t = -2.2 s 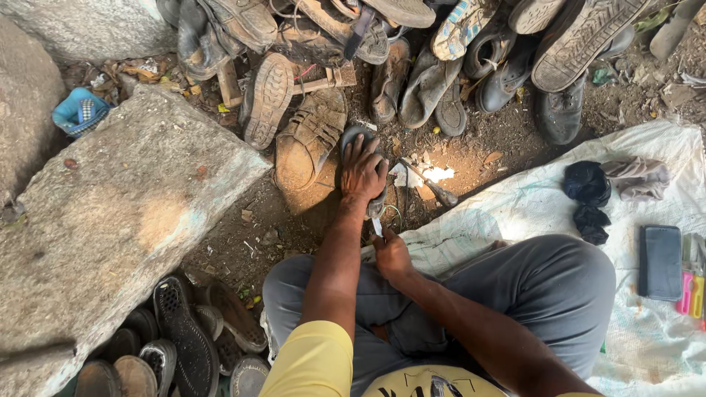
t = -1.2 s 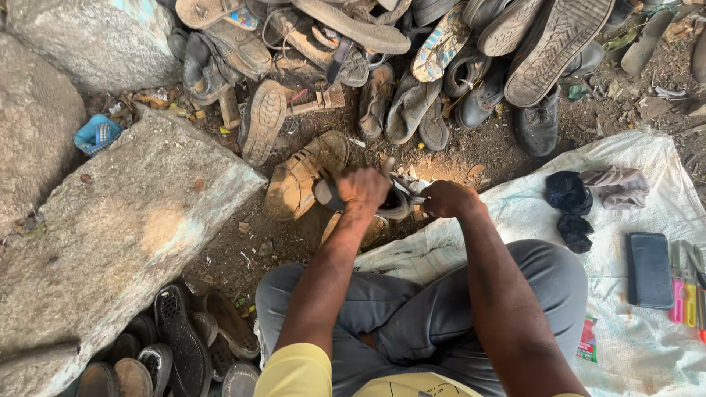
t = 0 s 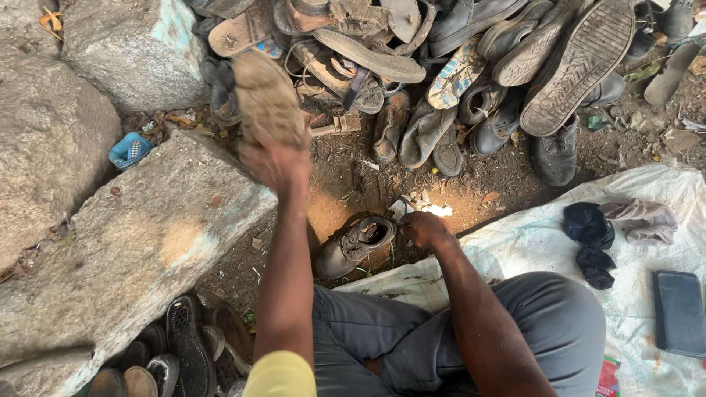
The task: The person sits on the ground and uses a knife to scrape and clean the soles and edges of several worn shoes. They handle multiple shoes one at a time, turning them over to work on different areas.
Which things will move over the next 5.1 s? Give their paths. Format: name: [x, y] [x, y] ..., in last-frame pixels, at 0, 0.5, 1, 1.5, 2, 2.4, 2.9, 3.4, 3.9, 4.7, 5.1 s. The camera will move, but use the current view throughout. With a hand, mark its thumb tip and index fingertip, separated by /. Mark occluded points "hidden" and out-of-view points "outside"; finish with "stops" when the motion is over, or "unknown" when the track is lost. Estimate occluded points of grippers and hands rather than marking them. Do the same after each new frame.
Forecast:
knife: [399, 224] [397, 216] [394, 209] [387, 203] [386, 214] [394, 233] [390, 231] [382, 228] [383, 217] [379, 215] [382, 209]
small worn grey-brown shoe: [353, 246] [353, 246] [328, 211] [317, 208] [317, 210] [320, 211] [321, 211] [318, 209] [322, 214] [335, 217] [332, 217]
tan strapped sandal: [268, 105] [246, 109] stops
left hand: [310, 136]/[252, 127] [391, 234]/[371, 189] [376, 220]/[365, 194] [374, 214]/[357, 200] [370, 205]/[355, 203] [375, 208]/[358, 204] [370, 206]/[358, 204] [365, 195]/[351, 197] [355, 186]/[345, 197] [367, 198]/[356, 191] [352, 188]/[341, 184]
right hand: [403, 228]/[401, 229] [398, 220]/[397, 218] [396, 211]/[398, 208] [391, 202]/[394, 206] [387, 218]/[389, 220] [394, 237]/[398, 241] [388, 242]/[394, 244] [380, 230]/[385, 236] [385, 224]/[391, 227] [385, 226]/[391, 231] [387, 222]/[396, 230]

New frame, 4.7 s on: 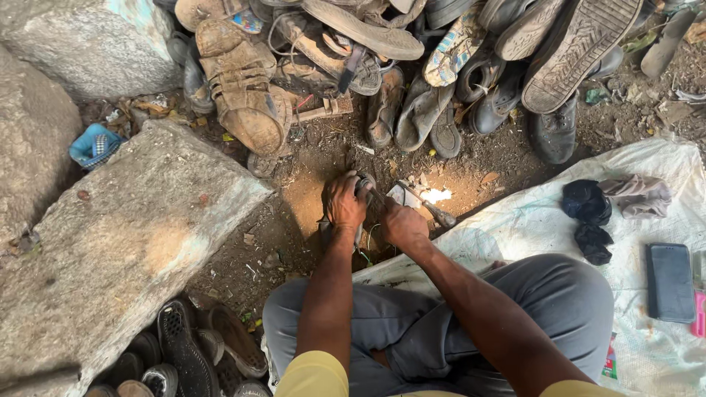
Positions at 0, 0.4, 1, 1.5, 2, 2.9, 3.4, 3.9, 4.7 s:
knife: [381, 200] [385, 194] [373, 216] [373, 218] [376, 236] [375, 230] [372, 230] [368, 241] [377, 239]
left hand: [368, 182]/[357, 175] [352, 172]/[340, 167] [353, 171]/[341, 168] [353, 170]/[345, 170] [355, 170]/[343, 172] [348, 170]/[341, 176] [345, 167]/[339, 175] [328, 169]/[325, 174] [366, 189]/[338, 154]
right hand: [388, 212]/[393, 216] [392, 208]/[400, 215] [379, 215]/[384, 226] [377, 227]/[381, 224] [379, 242]/[382, 236] [376, 233]/[381, 236] [378, 245]/[380, 236] [371, 249]/[378, 250] [381, 248]/[382, 241]

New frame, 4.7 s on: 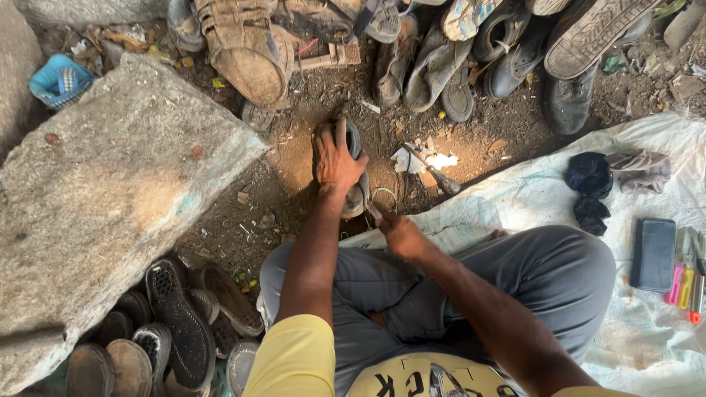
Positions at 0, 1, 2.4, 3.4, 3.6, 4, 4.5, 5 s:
knife: [375, 213] [386, 199] [379, 212] [374, 205] [383, 193] [377, 185] [373, 195] [365, 215]
small worn grey-brown shoe: [347, 170] [340, 178] [346, 163] [347, 170] [337, 187] [330, 190] [332, 190] [333, 182]
left hand: [367, 160]/[340, 120] [344, 152]/[302, 132] [369, 148]/[356, 153] [358, 137]/[341, 151] [336, 171]/[318, 186] [363, 167]/[359, 159] [356, 161]/[355, 154] [339, 141]/[336, 140]
right hand: [379, 222]/[380, 214] [391, 207]/[395, 201] [380, 220]/[384, 213] [369, 207]/[379, 204] [378, 194]/[388, 194] [377, 190]/[376, 176] [373, 202]/[375, 198] [372, 225]/[378, 221]

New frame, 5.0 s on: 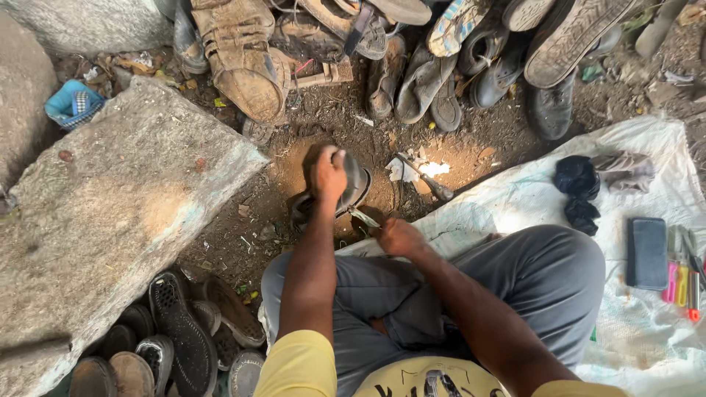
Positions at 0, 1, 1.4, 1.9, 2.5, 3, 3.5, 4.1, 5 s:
knife: [367, 221] outside [392, 161] [604, 85] [517, 91] [565, 93] [526, 80] [433, 133] [403, 168]
small worn grey-brown shoe: [335, 190] [329, 190] [327, 196] [337, 182] outside hidden hidden outside outside
dusty dark grey leather shoe: [424, 84] [424, 84] [424, 84] [424, 84] [424, 84] [424, 84] [438, 74] [357, 174] [355, 165]
left hand: [340, 151]/[337, 150] [352, 182]/[352, 155] [378, 180]/[375, 168] [332, 210]/[315, 182] outside/[133, 394] [425, 168]/[409, 155] [435, 106]/[412, 98] [365, 206]/[339, 189] [356, 162]/[337, 143]
right hand: [374, 229]/[380, 226] [647, 96]/[653, 94] [395, 185]/[402, 171] [564, 99]/[569, 92] [485, 113]/[493, 104] [540, 118]/[533, 112] [506, 111]/[506, 103] [438, 150]/[435, 157] [412, 175]/[415, 181]

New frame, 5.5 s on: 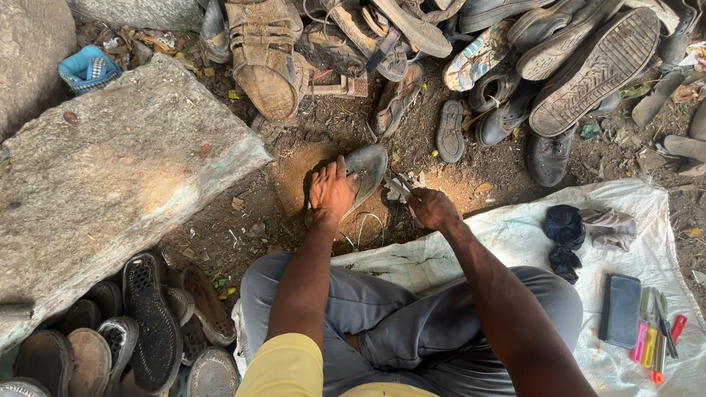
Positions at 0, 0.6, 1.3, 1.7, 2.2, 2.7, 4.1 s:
knife: [402, 189] [402, 189] [398, 189] [398, 189] [392, 191] [395, 191] [369, 221]
left hand: [354, 176]/[337, 156] [355, 175]/[338, 156] [355, 176]/[341, 158] [357, 177]/[343, 160] [354, 178]/[341, 157] [359, 181]/[349, 160] [358, 186]/[351, 162]
right hand: [409, 196]/[410, 200] [410, 199]/[411, 200] [409, 196]/[409, 198] [406, 194]/[406, 197] [399, 199]/[397, 201] [405, 188]/[394, 189] [365, 225]/[368, 223]

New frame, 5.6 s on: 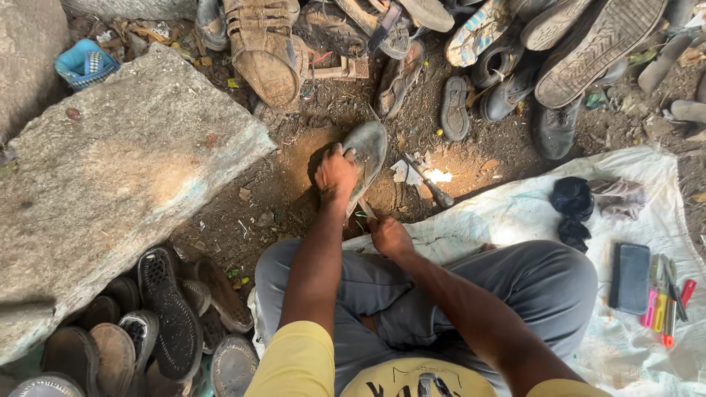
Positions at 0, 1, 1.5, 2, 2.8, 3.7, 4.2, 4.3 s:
knife: [367, 211] [380, 199] [369, 209] [373, 228] [366, 221] [370, 221] stops
dusty dark grey leather shoe: [355, 165] [355, 164] [354, 160] [359, 163] [351, 150] stops
left hand: [354, 154]/[338, 148] [366, 176]/[355, 178] [365, 174]/[353, 174] [367, 173]/[356, 174] [359, 163]/[350, 166] [375, 184]/[349, 170] [362, 171]/[353, 176] [363, 170]/[354, 175]
right hand: [368, 218]/[373, 211] [386, 207]/[393, 210] [378, 214]/[381, 212] [375, 235]/[380, 219] [365, 226]/[369, 227] [372, 225]/[380, 217] [370, 231]/[377, 223] [372, 233]/[378, 226]

